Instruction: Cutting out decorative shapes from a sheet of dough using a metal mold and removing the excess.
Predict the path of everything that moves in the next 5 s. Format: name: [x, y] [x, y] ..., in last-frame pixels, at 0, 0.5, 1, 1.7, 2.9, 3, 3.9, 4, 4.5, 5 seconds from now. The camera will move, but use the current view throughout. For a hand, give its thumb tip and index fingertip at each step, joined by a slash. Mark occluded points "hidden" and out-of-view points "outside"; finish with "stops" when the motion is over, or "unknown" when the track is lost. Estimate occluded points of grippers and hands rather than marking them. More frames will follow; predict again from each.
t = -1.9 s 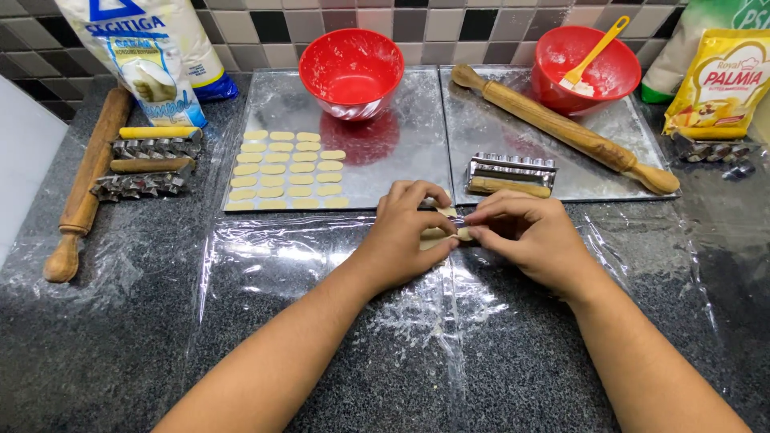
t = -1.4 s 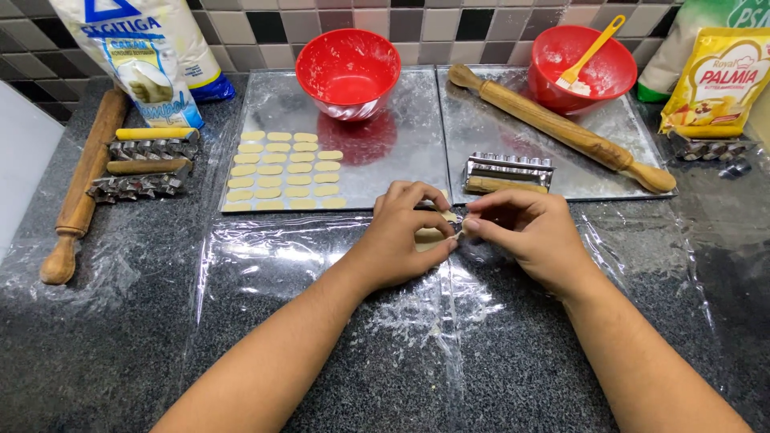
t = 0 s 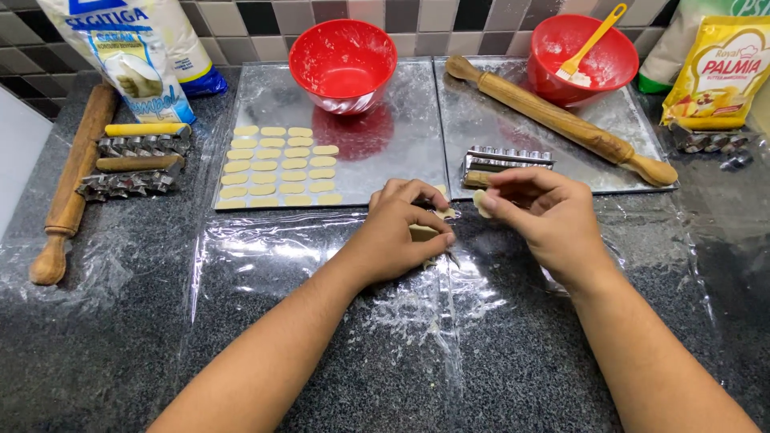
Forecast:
oval dough piece: [482, 203] [455, 218] [424, 199] [328, 132] [328, 138] stops
left hand: [449, 242]/[451, 237] [459, 238]/[442, 219] [424, 202]/[417, 170] [316, 132]/[273, 74] [319, 137]/[288, 63] [318, 137]/[287, 64] [342, 86]/[318, 34] [405, 138]/[402, 105] [421, 196]/[442, 160] [414, 184]/[430, 152]
right hand: [482, 202]/[489, 177] [467, 217]/[462, 197] [457, 218]/[462, 191] [461, 211]/[460, 197] [461, 211]/[460, 201] [461, 210]/[458, 200] [458, 210]/[455, 207] [462, 204]/[460, 193] [464, 216]/[463, 205] [457, 257]/[457, 232]

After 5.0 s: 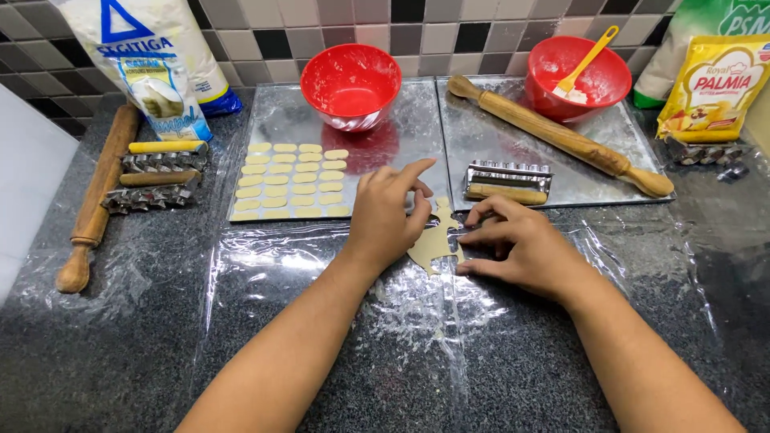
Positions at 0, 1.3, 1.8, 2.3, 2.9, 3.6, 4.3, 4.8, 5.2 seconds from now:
ragged dough sheet: [433, 242] [448, 253] [441, 244] [441, 253] stops
left hand: [419, 196]/[434, 166] [459, 279]/[487, 220] [446, 254]/[477, 202] [442, 223]/[464, 187] [425, 206]/[434, 192] [445, 214]/[447, 206] [441, 218]/[446, 202] [442, 217]/[445, 206] [452, 206]/[449, 186]
right hand: [461, 266]/[460, 242] [482, 274]/[479, 265] [471, 266]/[466, 262] [480, 248]/[478, 244] [471, 238]/[468, 228] [472, 240]/[479, 225] [481, 212]/[475, 201] [467, 230]/[472, 215] [473, 214]/[471, 193]

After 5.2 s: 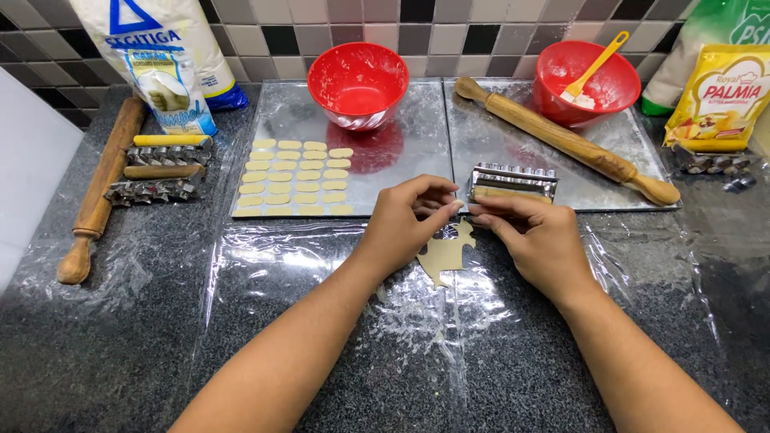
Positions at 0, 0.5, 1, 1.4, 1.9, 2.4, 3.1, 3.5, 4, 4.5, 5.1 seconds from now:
ragged dough sheet: [443, 254] [443, 254] [443, 254] [443, 254] [443, 254] [443, 254] [445, 254] [477, 229] [471, 232] [479, 247] [454, 262]
small dough scrap ball: [460, 206] [472, 226] [476, 218] [474, 217] [467, 213] [448, 200] [449, 210] stops
left hand: [457, 208]/[455, 188] [466, 220]/[466, 194] [458, 223]/[471, 193] [454, 229]/[472, 209] [469, 213]/[471, 203] [451, 199]/[454, 195] [447, 200]/[454, 188] [467, 231]/[468, 193] [464, 228]/[474, 194] [452, 212]/[460, 195] [444, 240]/[461, 214]
right hand: [478, 217]/[477, 196] [473, 227]/[479, 197] [478, 220]/[473, 211] [475, 216]/[469, 216] [471, 222]/[469, 208] [476, 209]/[478, 199] [465, 232]/[468, 222] [497, 206]/[504, 191] [488, 210]/[494, 195] [484, 224]/[501, 172] [465, 244]/[469, 200]

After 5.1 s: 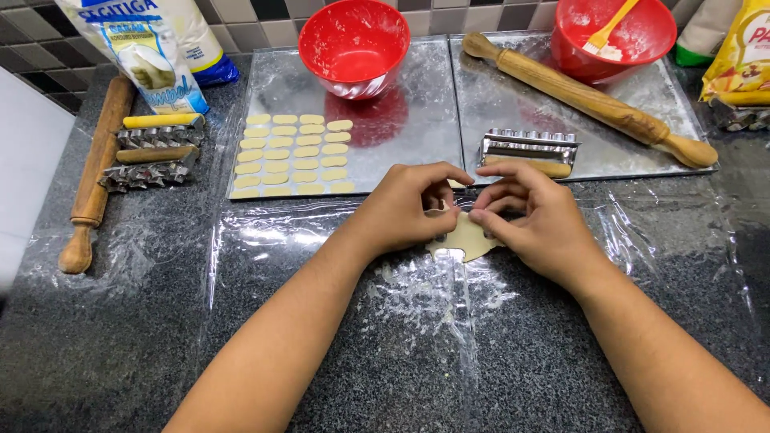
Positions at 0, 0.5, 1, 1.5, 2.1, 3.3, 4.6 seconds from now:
metal mold with wooden handle: [528, 153] [520, 155] [533, 163] [510, 220] [500, 219] [503, 204] [535, 153]
ragged dough sheet: [464, 238] [466, 232] [462, 229] [456, 224] [453, 220] [464, 235] [471, 226]
left hand: [453, 215]/[471, 186] [463, 225]/[473, 186] [451, 246]/[483, 185] [460, 258]/[464, 192] [462, 247]/[460, 215] [447, 213]/[452, 217] [465, 221]/[471, 206]
right hand: [476, 219]/[479, 170] [519, 178]/[518, 154] [522, 168]/[527, 136] [498, 226]/[490, 203] [480, 222]/[481, 213] [503, 208]/[505, 196] [482, 208]/[473, 169]

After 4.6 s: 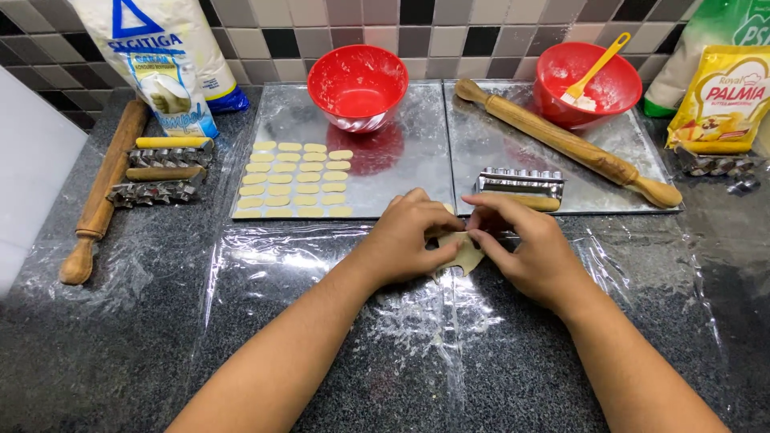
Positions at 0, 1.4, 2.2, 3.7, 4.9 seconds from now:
ragged dough sheet: [461, 251] [449, 237] [445, 241] [447, 253] [447, 243]
oval dough piece: hidden hidden [477, 231] [470, 222] [390, 176]
left hand: [456, 247]/[461, 234] [460, 243]/[456, 235] [465, 238]/[464, 234] [471, 236]/[463, 226] [378, 180]/[383, 176]
right hand: [472, 236]/[463, 200] [473, 242]/[472, 227] [476, 225]/[483, 209] [476, 214]/[479, 201] [468, 215]/[467, 205]

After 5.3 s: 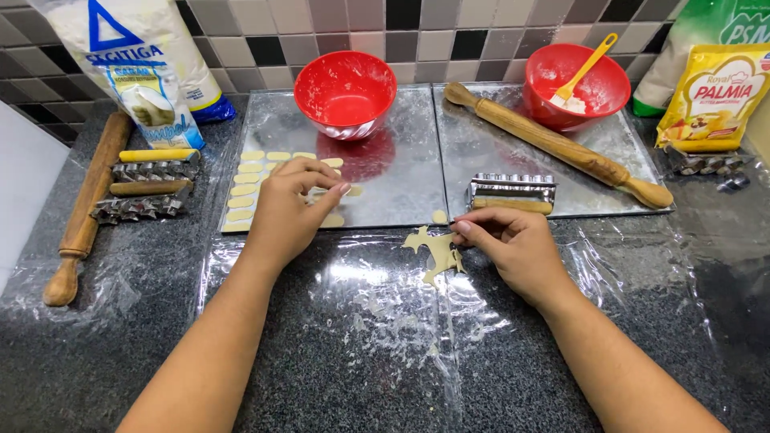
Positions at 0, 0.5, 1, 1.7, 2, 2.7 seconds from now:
oval dough piece: [353, 190] [303, 177] [313, 176] [333, 155] [343, 149] [338, 151]
left hand: [344, 187]/[342, 185] [312, 167]/[299, 149] [318, 169]/[302, 141] [327, 158]/[291, 102] [341, 148]/[295, 88] [332, 150]/[288, 82]

